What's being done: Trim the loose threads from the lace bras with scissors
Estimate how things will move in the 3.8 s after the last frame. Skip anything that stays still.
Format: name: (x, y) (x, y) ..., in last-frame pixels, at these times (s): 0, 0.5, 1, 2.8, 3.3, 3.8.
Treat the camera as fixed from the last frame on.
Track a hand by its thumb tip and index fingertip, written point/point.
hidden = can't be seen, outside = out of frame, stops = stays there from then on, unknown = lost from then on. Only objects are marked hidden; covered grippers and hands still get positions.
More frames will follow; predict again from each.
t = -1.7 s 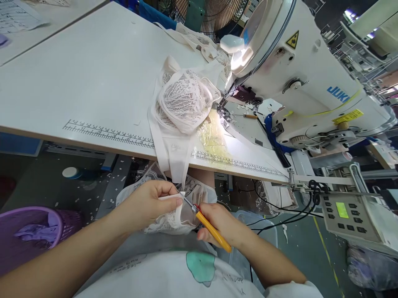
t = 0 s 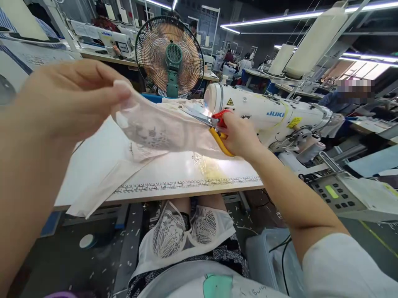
scissors with orange and red handles: (214, 125) (220, 183) (228, 182) (229, 163) stops
pale pink lace bra: (171, 131) (178, 162) (181, 158) (188, 157) (188, 157) (184, 157)
left hand: (102, 80)/(129, 90) (155, 196)/(161, 188) (183, 184)/(183, 175) unknown
right hand: (215, 133)/(218, 131) (224, 181)/(224, 182) (228, 186)/(226, 180) (230, 169)/(234, 167) stops

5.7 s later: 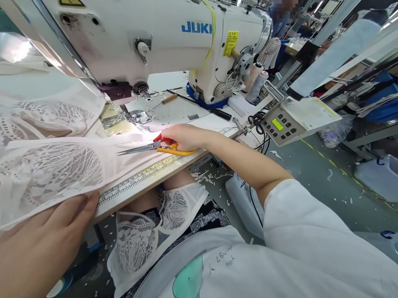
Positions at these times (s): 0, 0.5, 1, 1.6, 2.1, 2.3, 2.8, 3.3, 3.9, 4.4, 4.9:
scissors with orange and red handles: (159, 146) (159, 145) (140, 180) (103, 187) (94, 190) (91, 193) (91, 193) (92, 192) (94, 224) (103, 225) (112, 281)
pale pink lace bra: (68, 170) (74, 167) (67, 174) (50, 181) (47, 181) (49, 184) (48, 183) (49, 180) (44, 206) (34, 225) outside
right hand: (172, 149)/(172, 146) (173, 147)/(172, 145) (150, 174)/(144, 176) (109, 195)/(104, 191) (108, 197)/(102, 193) (106, 198)/(103, 194) (103, 199)/(101, 195) (106, 197)/(103, 194) (108, 208)/(107, 210) (111, 211)/(113, 214) outside/(121, 291)

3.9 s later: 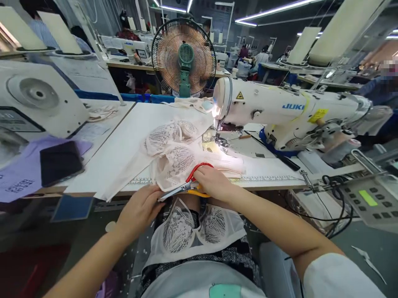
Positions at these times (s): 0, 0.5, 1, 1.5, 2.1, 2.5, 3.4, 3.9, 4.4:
scissors with orange and red handles: (188, 186) (194, 189) (208, 214) (201, 211) (204, 210) (205, 231) (241, 228) (245, 220) (244, 221)
pale pink lace bra: (180, 164) (183, 169) (173, 256) (176, 249) (182, 231) (184, 239) (196, 233) (201, 228) (184, 242)
left hand: (158, 200)/(163, 194) (165, 188)/(169, 190) (160, 201)/(152, 204) (175, 207)/(172, 198) (194, 212)/(190, 212) unknown
right hand: (196, 182)/(195, 183) (199, 184)/(201, 186) (209, 233)/(212, 221) (201, 221)/(200, 213) (204, 220)/(205, 214) (207, 239)/(207, 236) (230, 231)/(238, 230) (231, 220)/(235, 219) (232, 225)/(234, 220)

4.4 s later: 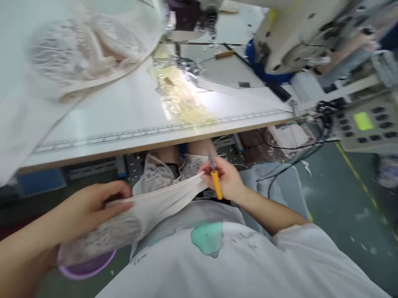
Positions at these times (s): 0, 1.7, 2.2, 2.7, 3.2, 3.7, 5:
scissors with orange and red handles: (215, 174) (219, 163) (187, 193) (181, 195) (187, 205) (186, 206) (205, 180)
pale pink lace bra: (137, 217) (167, 191) (163, 197) (157, 211) (142, 218) (139, 220) (163, 205)
right hand: (201, 180)/(204, 174) (206, 168)/(211, 163) (189, 189)/(179, 185) (186, 196)/(179, 196) (186, 197)/(183, 205) (181, 201)/(179, 205) (203, 185)/(204, 184)

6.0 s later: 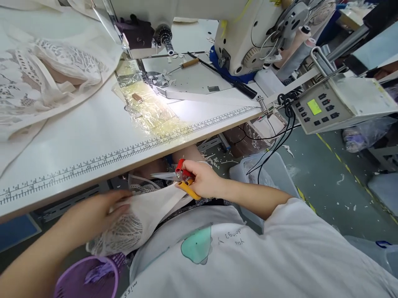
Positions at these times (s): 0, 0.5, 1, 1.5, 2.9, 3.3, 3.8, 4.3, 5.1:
scissors with orange and red handles: (182, 177) (187, 172) (194, 172) (194, 191) (195, 197) (195, 197) (196, 198) (209, 169) (195, 195)
pale pink lace bra: (137, 217) (164, 205) (171, 202) (161, 207) (162, 209) (163, 208) (164, 210) (170, 201) (166, 208)
left hand: (140, 199)/(141, 193) (174, 185)/(173, 189) (167, 191)/(169, 198) (155, 190)/(154, 195) (158, 190)/(155, 194) (160, 189)/(157, 194) (162, 189)/(159, 194) (165, 187)/(165, 193) (164, 190)/(162, 194)
right hand: (175, 190)/(181, 179) (173, 187)/(182, 173) (192, 197)/(198, 178) (194, 221)/(201, 192) (197, 211)/(203, 198) (198, 213)/(203, 198) (189, 214)/(203, 199) (196, 186)/(210, 175) (194, 224)/(200, 194)

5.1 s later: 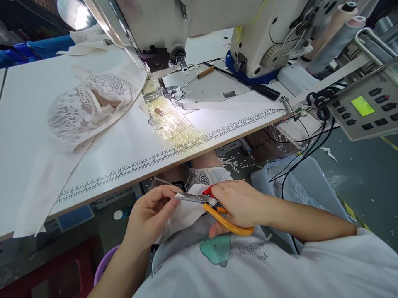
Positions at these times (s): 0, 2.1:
scissors with orange and red handles: (210, 204) (220, 176)
pale pink lace bra: (180, 217) (180, 204)
left hand: (179, 198)/(178, 202) (145, 200)/(146, 196)
right hand: (207, 234)/(215, 203) (225, 180)/(222, 174)

